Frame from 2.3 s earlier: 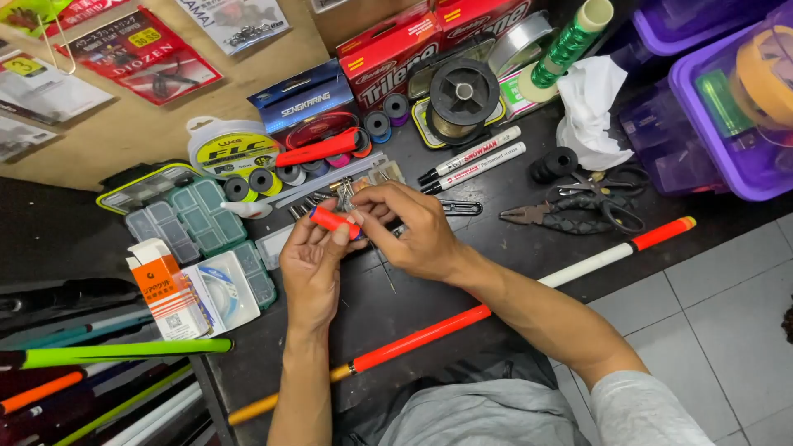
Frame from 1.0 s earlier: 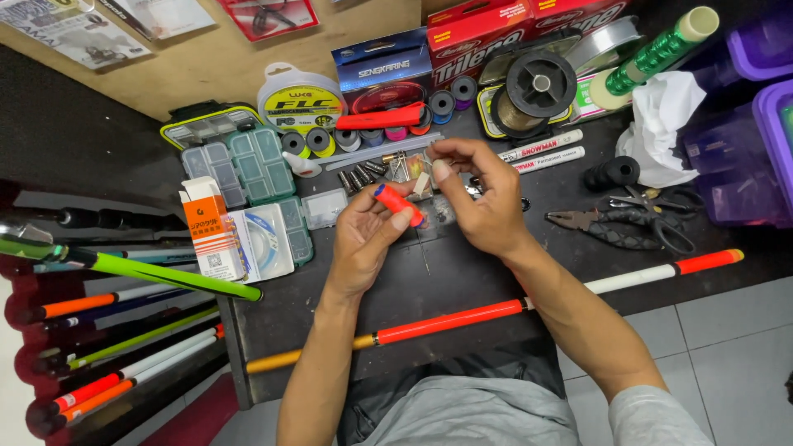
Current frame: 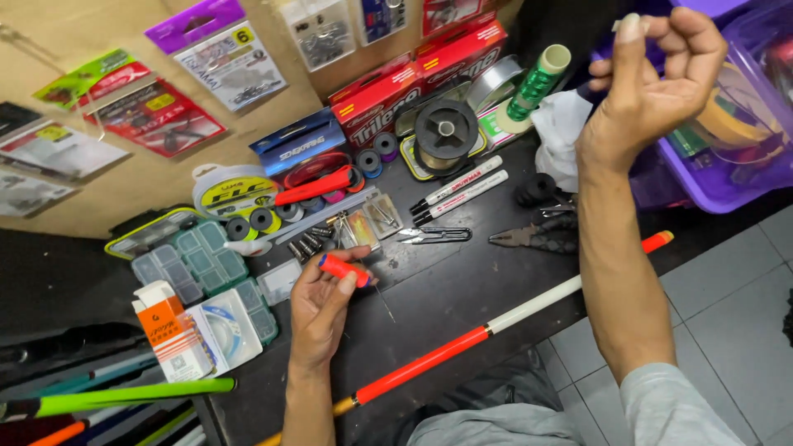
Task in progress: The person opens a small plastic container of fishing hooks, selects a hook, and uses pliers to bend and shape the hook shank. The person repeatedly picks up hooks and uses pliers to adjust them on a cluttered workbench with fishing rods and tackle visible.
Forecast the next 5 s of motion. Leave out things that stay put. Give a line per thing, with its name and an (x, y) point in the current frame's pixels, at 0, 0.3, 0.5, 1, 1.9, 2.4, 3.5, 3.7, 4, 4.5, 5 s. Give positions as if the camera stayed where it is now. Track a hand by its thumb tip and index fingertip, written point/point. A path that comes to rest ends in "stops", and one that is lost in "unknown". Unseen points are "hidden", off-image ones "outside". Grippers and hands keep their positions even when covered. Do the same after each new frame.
red thread spool: (346, 270) (348, 271) (347, 273) (349, 273) (348, 256) (361, 250) (365, 337) (358, 351) (351, 348) (304, 324) (362, 296)
long thin needle: (385, 306) (389, 297) (388, 293) (391, 301) (383, 303) (372, 305) (347, 269) (322, 275) (304, 278) (313, 294) (313, 294)
left hand: (349, 280)/(352, 257) (354, 281)/(352, 259) (353, 281)/(354, 259) (355, 281)/(354, 259) (362, 261)/(347, 239) (343, 265)/(344, 256) (379, 335)/(373, 323) (368, 350)/(367, 339) (363, 345)/(358, 335) (312, 311)/(306, 300) (361, 293)/(348, 272)
right hand: (638, 19)/(674, 20) (632, 4)/(670, 3) (625, 1)/outside (627, 11)/(667, 19) (363, 260)/(354, 243) (377, 247)/(373, 242) (358, 299)/(374, 293) (330, 309)/(351, 303) (297, 302)/(322, 299) (366, 285)/(374, 282) (379, 294)/(367, 276)

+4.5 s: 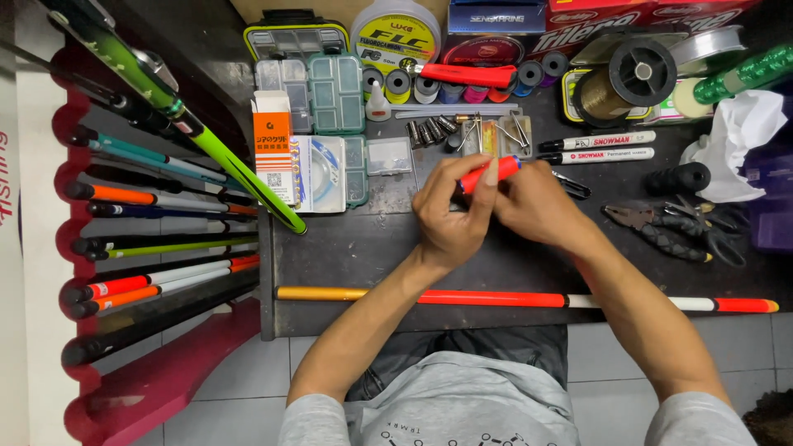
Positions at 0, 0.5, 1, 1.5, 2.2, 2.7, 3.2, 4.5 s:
red thread spool: (488, 175) (524, 184) (564, 180) (573, 193) (542, 199) stops
small silver metal pins: (514, 133) (514, 133) (514, 133) (514, 133) (514, 133) (518, 133) (497, 180) (543, 181)
left hand: (492, 169)/(489, 156) (527, 180)/(521, 154) (545, 207)/(546, 211) (547, 226)/(552, 231) (545, 241)/(541, 246) (538, 239)/(536, 238) (532, 246)/(529, 248) (531, 250)/(528, 252)
right hand: (482, 189)/(490, 191) (529, 193)/(522, 172) (589, 170)/(560, 165) (577, 194)/(563, 185) (554, 188)/(556, 183) (522, 147)/(525, 117) (517, 188)/(506, 157) (565, 199)/(567, 184)

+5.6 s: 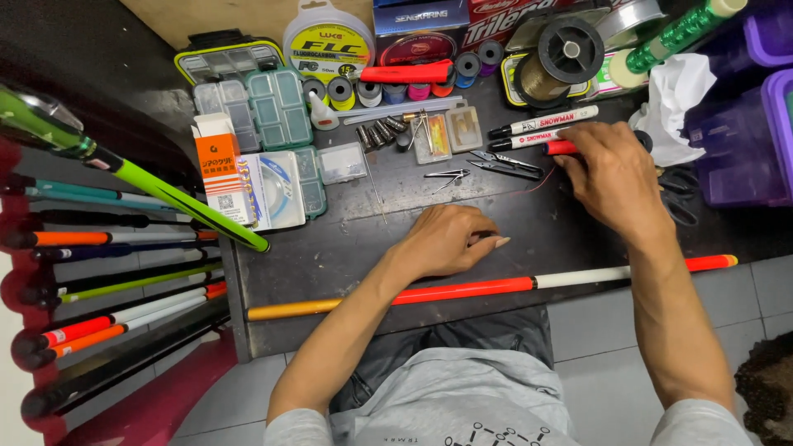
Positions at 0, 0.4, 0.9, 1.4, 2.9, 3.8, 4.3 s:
metal thread bobbin holder: (419, 126) (419, 126) (418, 126) (564, 171) (575, 160) stops
left hand: (503, 241)/(490, 239) (483, 185)/(470, 203) (437, 161)/(437, 197) (421, 160)/(434, 187) (462, 172)/(456, 183) (430, 152)/(433, 180) (411, 145)/(421, 168)
right hand: (563, 155)/(563, 133) (458, 154)/(457, 136) (425, 140)/(445, 145) (568, 188)/(580, 201) (468, 155)/(458, 100) (443, 165)/(425, 121) (442, 165)/(427, 114)

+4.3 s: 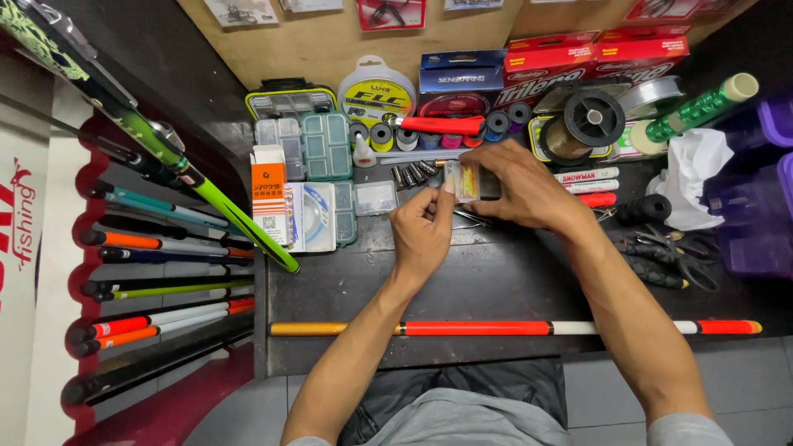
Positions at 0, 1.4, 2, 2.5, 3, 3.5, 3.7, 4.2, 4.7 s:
small clear box of hooks: (462, 181) (438, 203) (436, 202) (435, 202) (435, 203) (442, 204) (441, 206) (441, 205) (462, 213)
left hand: (447, 188)/(454, 210) (406, 170)/(447, 178) (403, 169)/(460, 177) (403, 165)/(461, 176) (407, 169)/(462, 178) (414, 173)/(465, 177) (416, 174)/(468, 179) (415, 176)/(471, 181) (443, 179)/(493, 214)
right hand: (472, 209)/(462, 162) (450, 229)/(438, 195) (458, 306)/(461, 287) (458, 338)/(452, 324) (463, 323)/(449, 310) (445, 232)/(439, 204) (450, 232)/(441, 211) (447, 228)/(437, 214) (484, 162)/(493, 138)

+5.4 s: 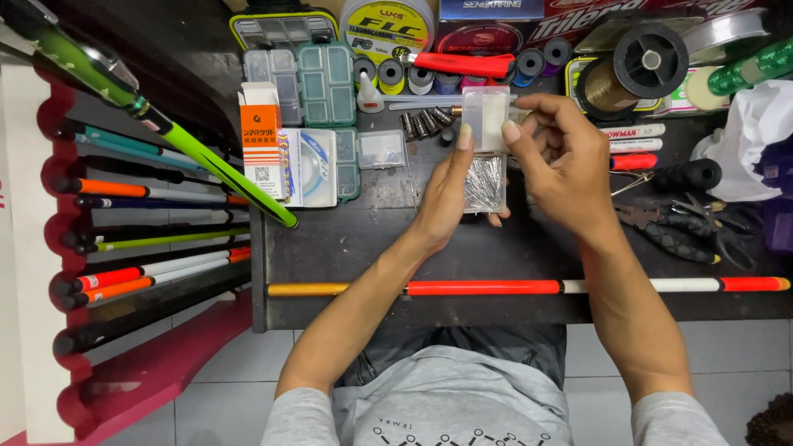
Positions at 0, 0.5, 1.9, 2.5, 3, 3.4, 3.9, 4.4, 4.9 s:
small clear box of hooks: (484, 180) (493, 189) (472, 198) stops
long thin needle: hidden (412, 193) (412, 193) (409, 187) (407, 183) (441, 188) (481, 206) (434, 137) (444, 143)
left hand: (465, 137)/(505, 151) (477, 148)/(500, 153) (412, 125)/(419, 140) (391, 135)/(404, 151) (386, 132)/(399, 147) (432, 180)/(448, 152) (454, 185)/(474, 174) (432, 164)/(438, 137) (438, 168)/(447, 148)
right hand: (511, 127)/(519, 103) (509, 195)/(515, 165) (489, 201)/(493, 179) (411, 210)/(426, 202) (415, 211)/(423, 214) (444, 221)/(457, 224) (494, 189)/(497, 195) (470, 212)/(482, 202) (478, 201)/(480, 202)

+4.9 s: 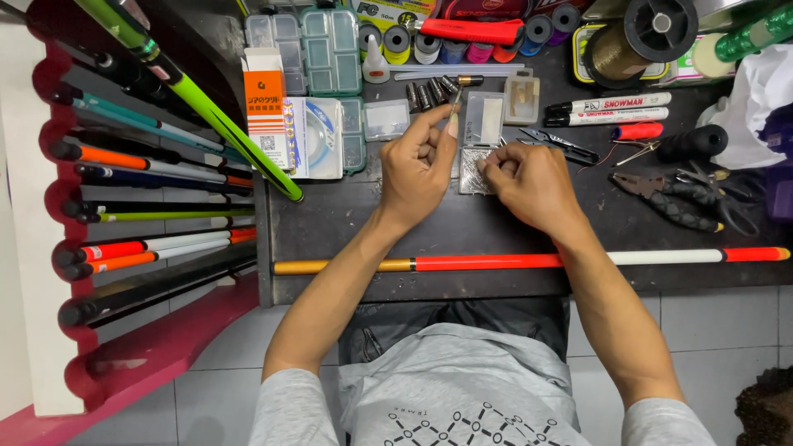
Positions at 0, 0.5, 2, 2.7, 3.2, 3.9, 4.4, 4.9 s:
long thin needle: (457, 99) (463, 106) (467, 109) stops
left hand: (449, 129)/(458, 109) (453, 127)/(461, 111) (457, 131)/(467, 116) (460, 130)/(469, 118) stops
right hand: (485, 169)/(487, 170) (499, 160)/(494, 163) (500, 165)/(494, 163) (501, 168)/(494, 163) (502, 168)/(497, 160) (473, 167)/(475, 158) (482, 163)/(480, 158) (495, 157)/(492, 153)

